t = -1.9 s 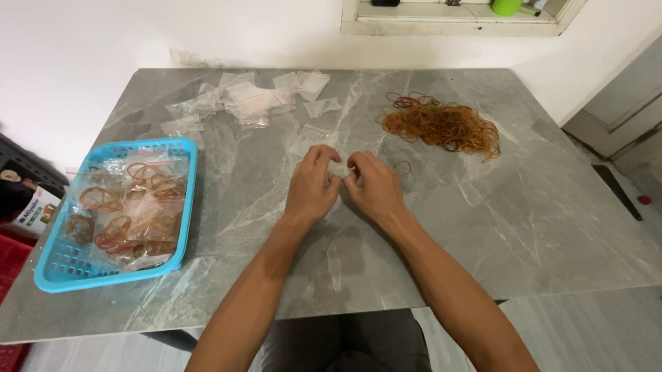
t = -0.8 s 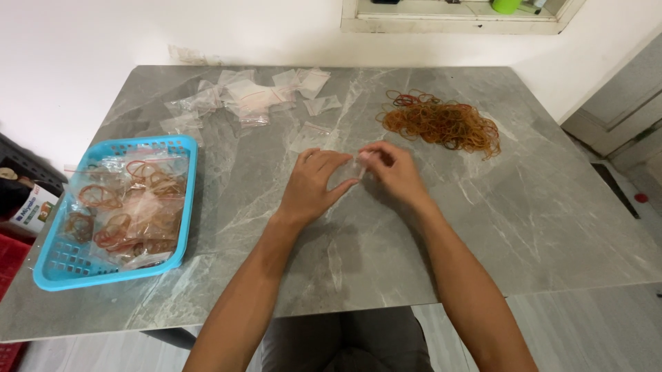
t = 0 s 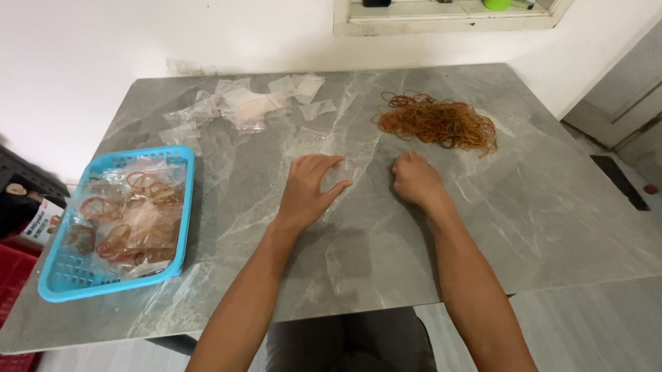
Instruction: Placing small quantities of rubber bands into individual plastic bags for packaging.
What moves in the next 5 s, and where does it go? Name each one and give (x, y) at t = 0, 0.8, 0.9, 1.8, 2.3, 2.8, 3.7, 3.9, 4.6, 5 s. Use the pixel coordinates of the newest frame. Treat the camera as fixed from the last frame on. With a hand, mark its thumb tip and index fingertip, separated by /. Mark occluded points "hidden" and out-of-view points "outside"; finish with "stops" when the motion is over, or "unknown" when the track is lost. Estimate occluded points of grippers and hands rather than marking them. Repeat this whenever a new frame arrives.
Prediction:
brown rubber band: (393, 169) (342, 176) (340, 176) hidden hidden hidden hidden hidden hidden hidden
brown rubber band: hidden hidden hidden hidden hidden (438, 143) (398, 141) (347, 161) hidden hidden
right hand: (395, 170)/(400, 172) (350, 175)/(333, 182) (346, 175)/(334, 185) (421, 150)/(422, 139) (426, 150)/(430, 145) (438, 138)/(438, 139) (400, 134)/(397, 133) (353, 156)/(353, 152) (329, 185)/(331, 196) (338, 175)/(335, 176)

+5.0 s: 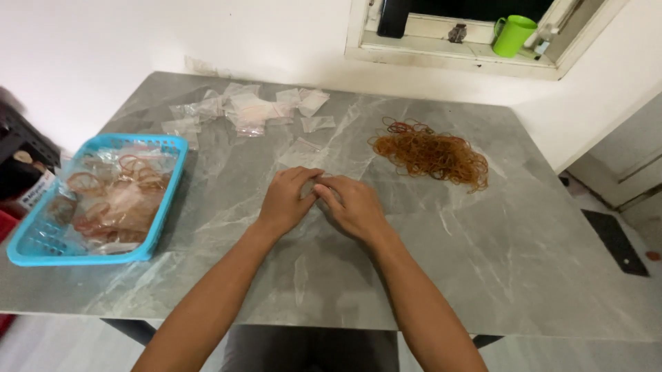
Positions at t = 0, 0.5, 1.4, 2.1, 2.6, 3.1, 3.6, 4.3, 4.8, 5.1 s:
brown rubber band: hidden hidden (376, 170) (368, 175) (372, 170) (352, 174) (327, 179) hidden hidden hidden
left hand: (321, 191)/(322, 173) (316, 185)/(316, 168) (317, 185)/(317, 168) (319, 186)/(319, 168) (320, 186)/(319, 170) (320, 188)/(321, 172) (323, 189)/(325, 172) (321, 194)/(324, 173) (329, 199)/(330, 172) (323, 178)/(324, 166)
right hand: (318, 184)/(317, 185) (326, 175)/(323, 175) (381, 171)/(382, 169) (364, 182)/(369, 170) (377, 176)/(376, 167) (378, 187)/(384, 175) (329, 179)/(328, 172) (326, 198)/(319, 183) (324, 190)/(317, 189) (332, 191)/(326, 178)

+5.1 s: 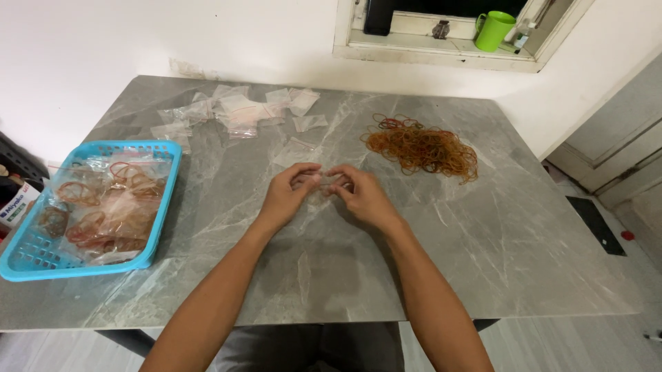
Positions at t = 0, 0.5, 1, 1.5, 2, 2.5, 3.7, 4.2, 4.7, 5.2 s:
left hand: (320, 178)/(320, 166) (319, 180)/(319, 174) (321, 176)/(320, 178) (328, 201)/(322, 171) (333, 202)/(323, 175) (323, 195)/(321, 173) stops
right hand: (330, 190)/(324, 178) (332, 188)/(327, 189) (328, 183)/(323, 186) (339, 171)/(333, 169) (329, 189)/(323, 165) (407, 171)/(407, 160) (418, 160)/(416, 159) (413, 155)/(415, 156) (404, 162)/(407, 154) (403, 159)/(405, 161)

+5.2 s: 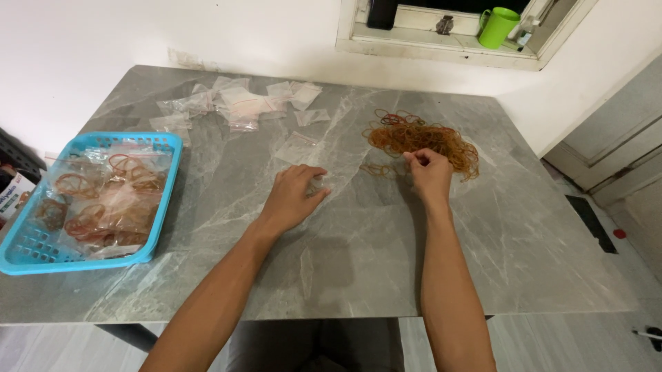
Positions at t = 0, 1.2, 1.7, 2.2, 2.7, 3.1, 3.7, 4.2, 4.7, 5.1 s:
brown rubber band: (407, 159) (325, 178) (331, 176) hidden hidden hidden hidden hidden hidden hidden
right hand: (406, 155)/(408, 157) (327, 181)/(324, 180) (334, 174)/(339, 171) (327, 176)/(316, 196) (337, 166)/(321, 194) (333, 171)/(333, 189) (392, 177)/(395, 178) (392, 169)/(391, 160) (390, 160)/(390, 149) (383, 161)/(382, 158)

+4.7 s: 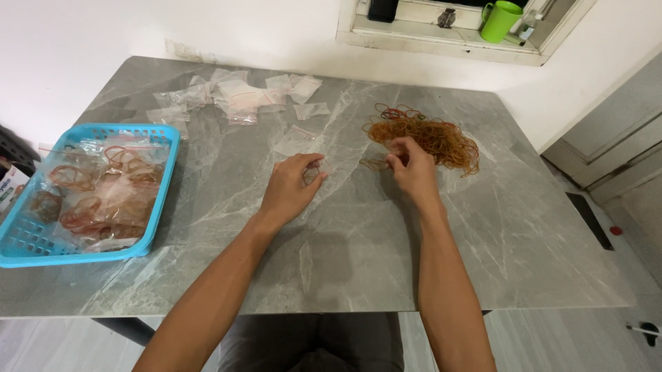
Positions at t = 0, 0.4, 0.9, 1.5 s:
brown rubber band: (387, 157) (383, 158) (339, 169) (325, 175)
right hand: (390, 155)/(390, 144) (383, 156)/(382, 153) (339, 166)/(346, 160) (320, 180)/(320, 187)

